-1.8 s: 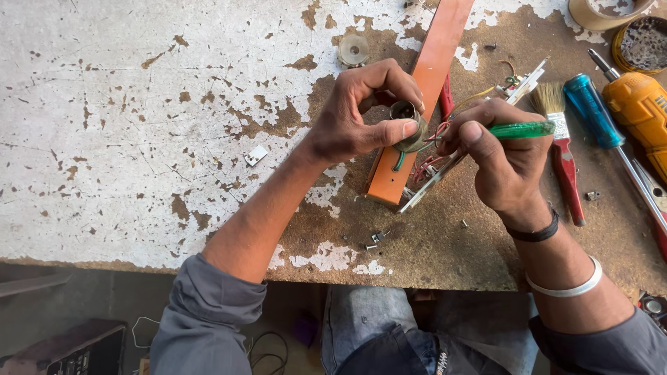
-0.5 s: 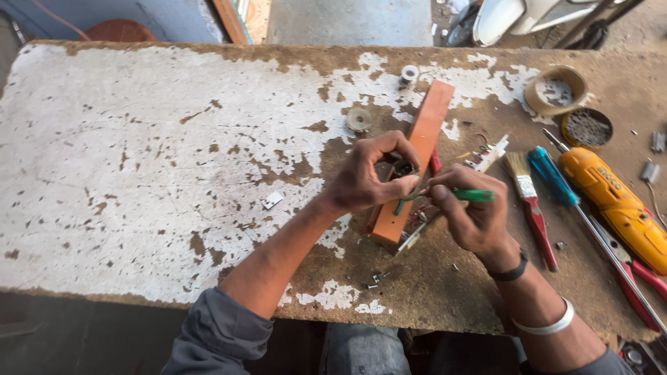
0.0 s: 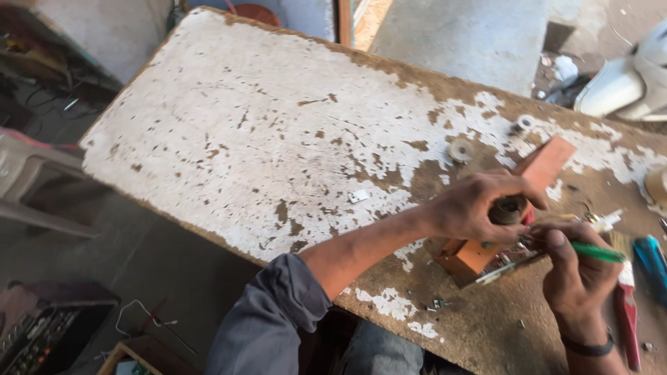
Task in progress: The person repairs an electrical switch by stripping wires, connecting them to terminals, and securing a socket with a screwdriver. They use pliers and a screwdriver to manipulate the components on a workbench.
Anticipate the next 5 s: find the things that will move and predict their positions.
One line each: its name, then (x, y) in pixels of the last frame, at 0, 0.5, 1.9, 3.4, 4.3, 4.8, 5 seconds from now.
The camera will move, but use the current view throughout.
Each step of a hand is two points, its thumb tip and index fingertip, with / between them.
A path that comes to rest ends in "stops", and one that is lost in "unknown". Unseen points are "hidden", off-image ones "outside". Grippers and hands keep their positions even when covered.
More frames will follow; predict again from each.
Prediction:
orange plastic switch box: (511, 203) (502, 211) (527, 200) (538, 200) (540, 198) (548, 193) (546, 197)
round metal bulb socket: (508, 210) (507, 213) (511, 210) (516, 213) (530, 218) (532, 211) (532, 211)
left hand: (524, 240)/(536, 208) (518, 238)/(543, 215) (522, 230)/(552, 208) (543, 231)/(555, 216) (538, 211)/(537, 221) (526, 209)/(557, 211) (525, 212)/(556, 212)
right hand: (558, 233)/(541, 235) (560, 233)/(542, 241) (560, 227)/(544, 226) (567, 229)/(551, 228) (566, 229)/(545, 232) (545, 237)/(538, 236) (542, 237)/(536, 235)

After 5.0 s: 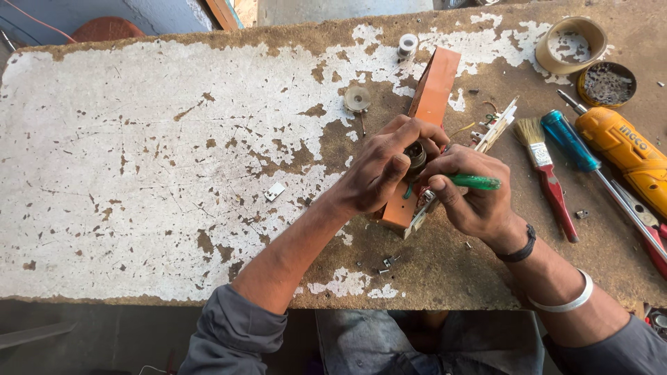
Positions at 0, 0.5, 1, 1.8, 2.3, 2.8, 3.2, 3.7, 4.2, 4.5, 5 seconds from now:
orange plastic switch box: (421, 135) (434, 140) (434, 142) (431, 145) (429, 143) (426, 141) (424, 139) (424, 143) (424, 146) stops
round metal bulb socket: (414, 156) (431, 158) hidden hidden hidden hidden (422, 164) hidden hidden hidden hidden
small green screwdriver: (463, 180) (470, 174) (459, 187) (454, 177) (450, 166) (436, 163) (442, 173) (435, 174) (431, 180) (429, 183) hidden
left hand: (400, 166)/(441, 142) (428, 175)/(454, 114) (432, 193)/(469, 146) (445, 188)/(468, 140) (448, 185)/(459, 144) (432, 200)/(457, 138) (430, 200)/(461, 133) (429, 201)/(447, 146) (432, 201)/(456, 145) (432, 205)/(461, 144) (426, 191)/(446, 157)
right hand: (431, 180)/(429, 177) (435, 181)/(440, 178) (419, 191)/(436, 176) (457, 181)/(453, 161) (451, 175)/(440, 157) (429, 174)/(463, 176) (429, 191)/(451, 188) (432, 178)/(423, 162) (440, 175)/(447, 170) (438, 182)/(443, 171) (432, 180)/(450, 165)

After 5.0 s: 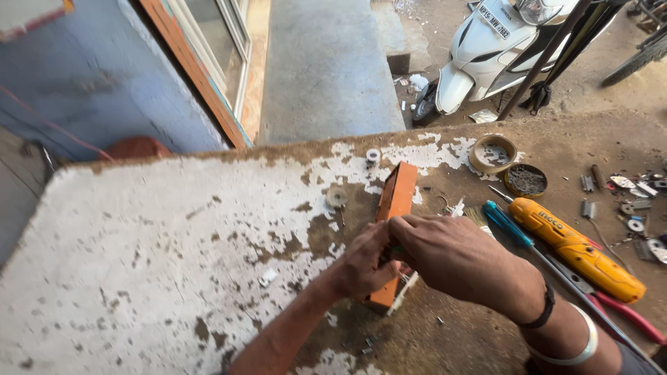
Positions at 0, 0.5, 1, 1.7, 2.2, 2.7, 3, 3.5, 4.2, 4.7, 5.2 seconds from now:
left hand: (395, 265)/(406, 236) (390, 254)/(406, 228) (395, 254)/(398, 240) (400, 252)/(403, 235) (403, 252)/(403, 239) (403, 257)/(405, 249) (402, 257)/(402, 243) (407, 257)/(399, 253) (409, 263)/(405, 253) (407, 264)/(406, 247) (406, 266)/(410, 247)
right hand: (391, 253)/(404, 242) (397, 251)/(400, 236) (418, 250)/(419, 236) (395, 249)/(393, 238) (399, 258)/(396, 246) (400, 258)/(400, 241) (413, 250)/(430, 258) (402, 259)/(421, 251) (396, 264)/(393, 251) (422, 264)/(419, 258) (413, 269)/(413, 257)

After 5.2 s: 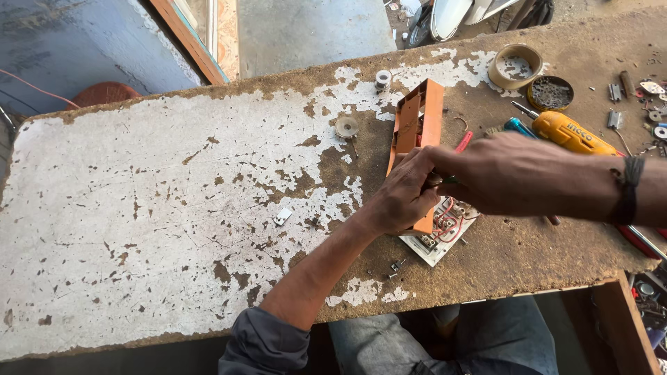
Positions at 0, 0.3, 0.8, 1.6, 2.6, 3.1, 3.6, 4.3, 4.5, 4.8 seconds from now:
orange plastic switch box: (415, 154) (415, 152) (412, 151) (406, 147) (417, 151) (383, 141) (383, 143) (382, 147) stops
left hand: (440, 189)/(446, 168) (439, 189)/(448, 169) (436, 189)/(447, 165) (455, 192)/(463, 146) (452, 209)/(463, 174) (425, 181)/(427, 170) (427, 178)/(439, 142) (434, 162)/(427, 156) (432, 159)/(421, 173) (431, 160)/(422, 169)
right hand: (452, 191)/(449, 179) (461, 188)/(461, 179) (472, 195)/(448, 178) (476, 202)/(489, 187) (475, 205)/(446, 194) (440, 189)/(448, 169) (437, 193)/(453, 183) (437, 187)/(438, 177) (438, 194)/(445, 181) (432, 193)/(453, 191)

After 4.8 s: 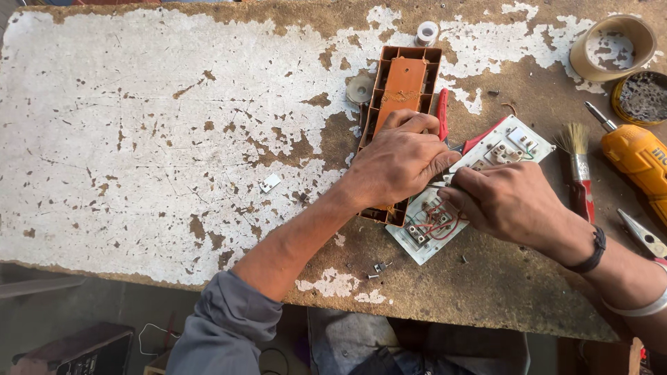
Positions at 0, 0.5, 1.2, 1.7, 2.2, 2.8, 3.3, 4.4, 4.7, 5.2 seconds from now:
long blue-handled screwdriver: hidden hidden (612, 253) outside (632, 252) (606, 231) (601, 230) (526, 72) (497, 68) (486, 64)
left hand: (456, 161)/(444, 164) (459, 158)/(439, 165) (461, 156)/(443, 163) (459, 164)/(450, 160) (456, 168)/(450, 160) (457, 168)/(453, 159) (458, 168)/(454, 159) (392, 96)/(384, 87) (408, 97)/(380, 82) (404, 96)/(383, 77)
right hand: (446, 197)/(472, 200) (467, 196)/(484, 193) (538, 228)/(561, 200) outside unknown

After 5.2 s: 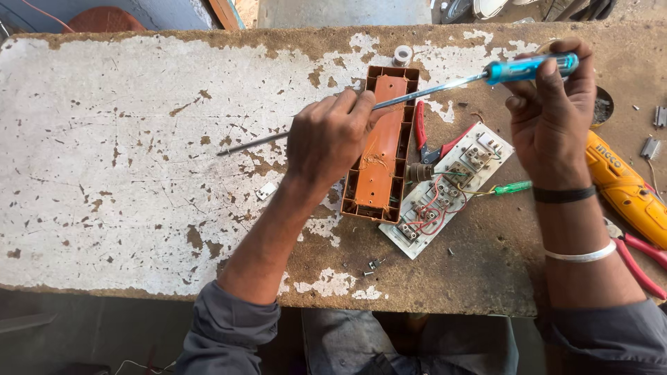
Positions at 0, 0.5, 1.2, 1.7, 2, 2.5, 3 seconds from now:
long blue-handled screwdriver: (448, 85) (438, 105) (410, 123) (502, 78) (583, 99) (575, 177) (567, 186)
left hand: (383, 112)/(364, 97) (383, 120)/(365, 113) (401, 128)/(380, 125) (372, 104)/(351, 104) (421, 175)/(411, 146) (402, 190)/(407, 164) (404, 186)/(409, 156)
right hand: (549, 67)/(555, 61) (521, 94)/(533, 77) (472, 122)/(473, 88) (608, 71)/(590, 75) (645, 91)/(619, 94) (619, 138)/(601, 140) (599, 180)/(587, 180)

